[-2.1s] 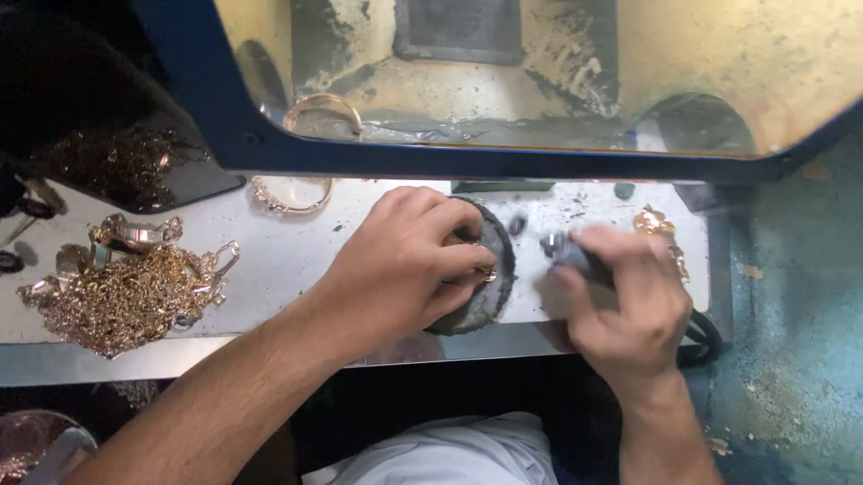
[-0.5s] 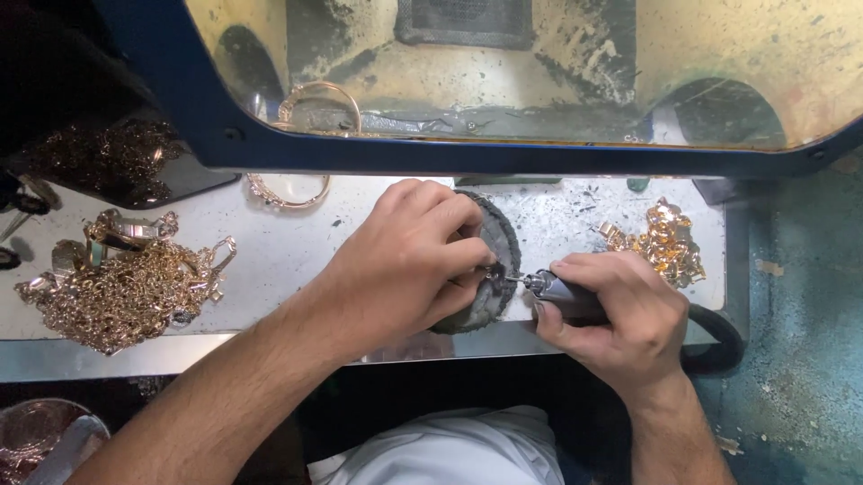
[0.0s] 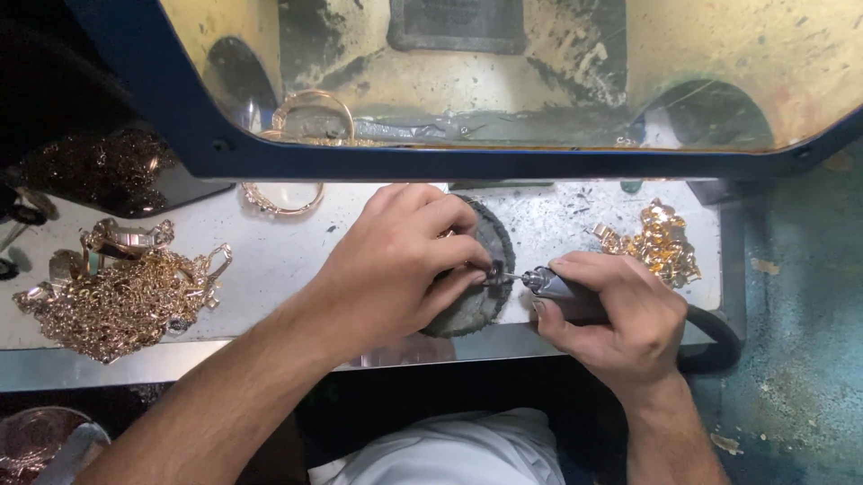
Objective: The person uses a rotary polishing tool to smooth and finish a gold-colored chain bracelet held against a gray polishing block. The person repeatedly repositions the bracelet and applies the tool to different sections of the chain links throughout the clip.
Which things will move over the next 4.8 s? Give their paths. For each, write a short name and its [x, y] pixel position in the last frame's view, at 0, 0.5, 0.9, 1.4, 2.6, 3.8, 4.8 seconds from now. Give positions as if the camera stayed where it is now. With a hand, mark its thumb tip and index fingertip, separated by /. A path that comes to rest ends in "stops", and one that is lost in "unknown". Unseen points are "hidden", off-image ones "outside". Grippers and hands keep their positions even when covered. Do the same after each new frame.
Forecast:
gray rotary polishing tool: [566, 290] [564, 288] [595, 278] [548, 277] [529, 239] [563, 297] [567, 295]
left hand: [477, 269]/[481, 267] [480, 277]/[474, 265] [474, 260]/[482, 258] [478, 268]/[457, 269] [470, 280]/[471, 272] [474, 277]/[479, 272] [468, 275]/[479, 272]
right hand: [540, 293]/[562, 266] [537, 291]/[558, 265] [567, 281]/[595, 252] [505, 285]/[524, 221] [500, 264]/[524, 205] [534, 299]/[557, 273] [536, 298]/[560, 274]

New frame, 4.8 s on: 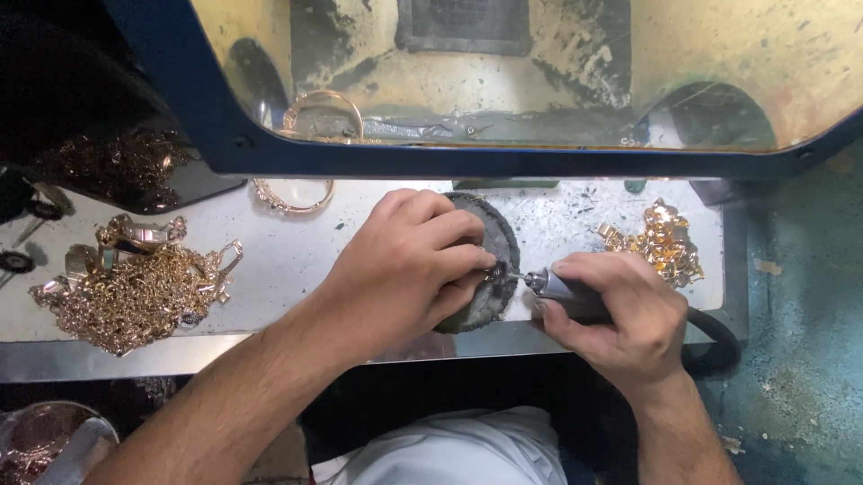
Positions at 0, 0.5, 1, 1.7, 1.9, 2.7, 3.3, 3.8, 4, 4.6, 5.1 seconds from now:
gray rotary polishing tool: [570, 292] [609, 281] [597, 276] [577, 285] [597, 279] [614, 270] [556, 248] [533, 257] [577, 257] [577, 285] [572, 294]
gold chain bracelet: [488, 273] [477, 259] [442, 270] [498, 329] [510, 321] [506, 301] [474, 272] [480, 268] [480, 273] [475, 271] [483, 272]
left hand: [473, 271]/[485, 269] [481, 275]/[495, 246] [469, 268]/[479, 267] [490, 331]/[475, 359] [473, 310]/[474, 346] [507, 326]/[508, 301] [471, 298]/[495, 259] [476, 276]/[462, 265] [478, 278]/[478, 266] [482, 276]/[480, 266] [471, 271]/[477, 265]
right hand: [539, 295]/[563, 271] [575, 282]/[610, 252] [552, 276]/[572, 247] [518, 310]/[518, 251] [538, 308]/[553, 247] [544, 282]/[584, 241] [501, 267]/[541, 210] [500, 273]/[536, 218] [546, 258]/[589, 236] [551, 283]/[574, 261] [538, 307]/[569, 272]

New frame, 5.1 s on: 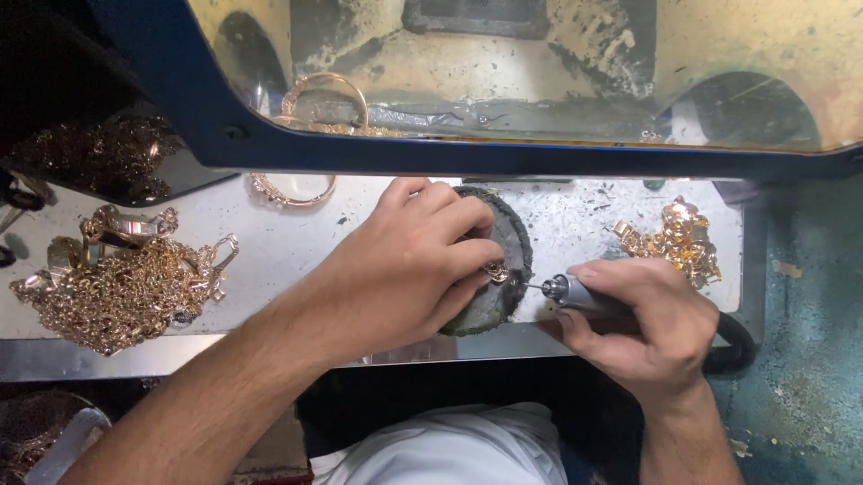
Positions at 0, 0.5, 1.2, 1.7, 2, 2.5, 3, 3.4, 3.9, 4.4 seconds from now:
gray rotary polishing tool: [587, 296] [576, 295] [618, 259] [550, 240] [546, 240] [577, 212] [582, 219] [601, 216] [580, 292] [585, 298]
gold chain bracelet: [495, 272] [492, 271] [491, 253] [488, 261] [499, 260] [489, 256] [477, 262] [502, 272] stops
left hand: [481, 271]/[488, 265] [482, 275]/[486, 268] [491, 260]/[471, 249] [487, 273]/[492, 261] [485, 268]/[486, 260] [495, 273]/[499, 244] [493, 276]/[492, 255] [497, 278]/[495, 264] [489, 278]/[496, 266] [488, 275]/[490, 265]
right hand: [550, 309]/[585, 273] [551, 304]/[571, 273] [560, 272]/[605, 225] [518, 263]/[530, 192] [534, 264]/[540, 192] [510, 242]/[599, 195] [504, 255]/[607, 194] [566, 217]/[604, 192] [551, 299]/[573, 272] [554, 305]/[577, 274]

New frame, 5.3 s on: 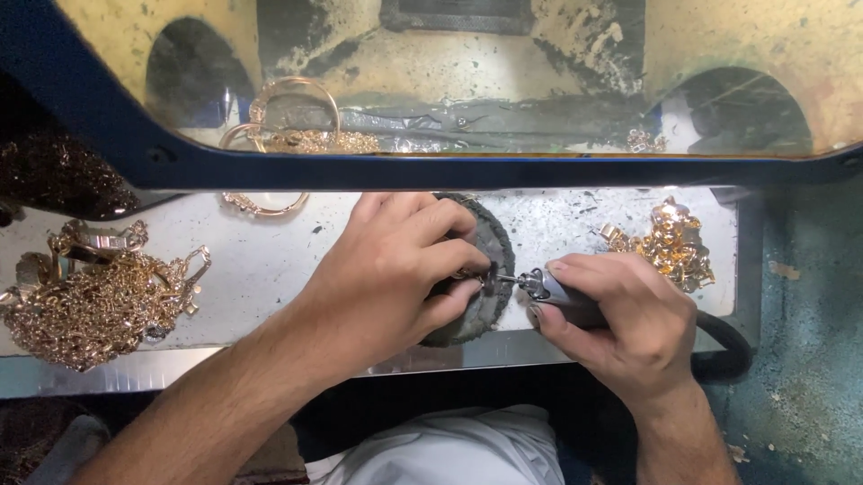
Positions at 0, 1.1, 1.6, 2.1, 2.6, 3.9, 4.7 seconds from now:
gray rotary polishing tool: [568, 295] [571, 315] [596, 324] [611, 327] [620, 321] [642, 315] [533, 266]
gold chain bracelet: [477, 278] [507, 324] [514, 331] [544, 342] [541, 326] [506, 338] [480, 280]
left hand: [474, 286]/[478, 268] [524, 349]/[530, 319] [496, 360]/[499, 363] [470, 318]/[509, 346] [481, 309]/[468, 278] [508, 348]/[516, 326] [443, 279]/[445, 294]
right hand: [540, 300]/[561, 271] [510, 327]/[510, 276] [522, 350]/[531, 321] [546, 333]/[547, 326] [549, 339]/[540, 306] [540, 333]/[554, 283] [493, 276]/[515, 237]

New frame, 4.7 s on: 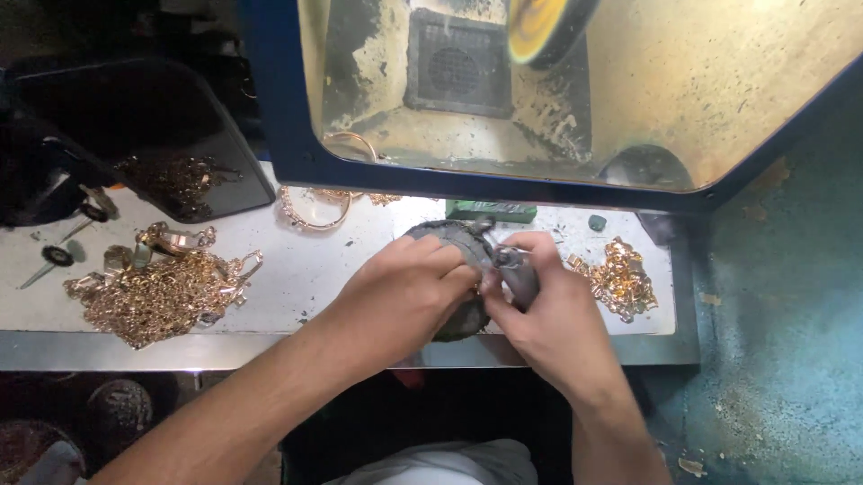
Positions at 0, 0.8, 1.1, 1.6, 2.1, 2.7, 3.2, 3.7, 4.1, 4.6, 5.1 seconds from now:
gray rotary polishing tool: [518, 276] [553, 244] [549, 293] [540, 307] [543, 309] [540, 305] [554, 297] [517, 266] [516, 260] [569, 251] [541, 298]
left hand: [449, 285]/[450, 295] [473, 277]/[471, 280] [469, 281]/[456, 281] [470, 280]/[452, 278] [460, 274]/[453, 276] [467, 272]/[451, 278] [469, 272]/[470, 270] [470, 279]/[471, 265] [472, 285]/[476, 268] [471, 266]/[447, 284] [458, 277]/[450, 281]
right hand: [487, 283]/[504, 254] [530, 249]/[555, 227] [536, 299]/[549, 276] [518, 312]/[538, 290] [519, 316]/[543, 294] [519, 312]/[539, 289] [532, 305]/[558, 279] [481, 284]/[497, 226] [495, 286]/[509, 232] [535, 255]/[573, 235] [518, 303]/[535, 279]

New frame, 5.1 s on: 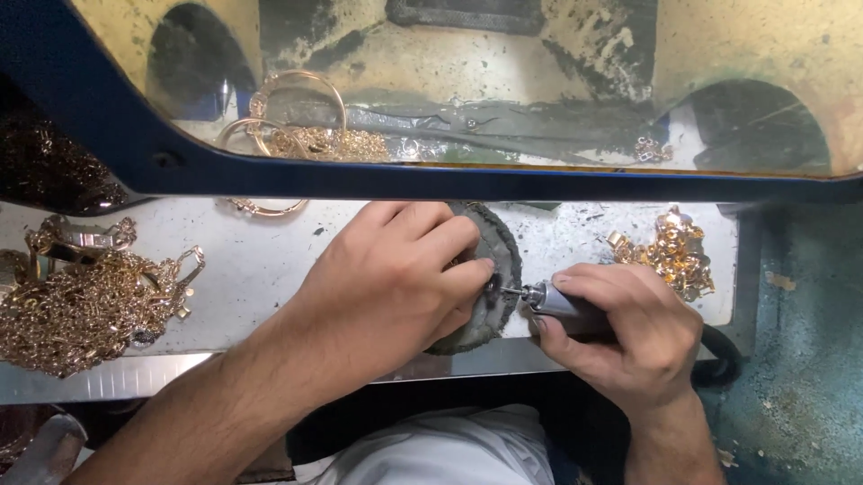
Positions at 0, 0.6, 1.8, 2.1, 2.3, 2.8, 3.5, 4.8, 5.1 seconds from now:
gray rotary polishing tool: [570, 304] [569, 303] [572, 298] [570, 298] [571, 298] [573, 302] [625, 304] [563, 287] [588, 250]
gold chain bracelet: [488, 284] [489, 281] [490, 276] [492, 276] [492, 278] [490, 280] [469, 274] [486, 296] [489, 295]
left hand: [462, 278]/[451, 287] [476, 269]/[456, 283] [474, 274]/[466, 276] [469, 275]/[461, 280] [467, 277]/[464, 279] [464, 272]/[459, 278] [472, 289]/[477, 264] [482, 288]/[470, 295] [484, 295]/[488, 288]
right hand: [539, 309]/[563, 279] [540, 307]/[566, 281] [543, 309]/[572, 274] [542, 304]/[573, 273] [540, 305]/[570, 273] [545, 305]/[571, 282] [601, 309]/[623, 274] [534, 291]/[579, 265] [556, 250]/[600, 225]

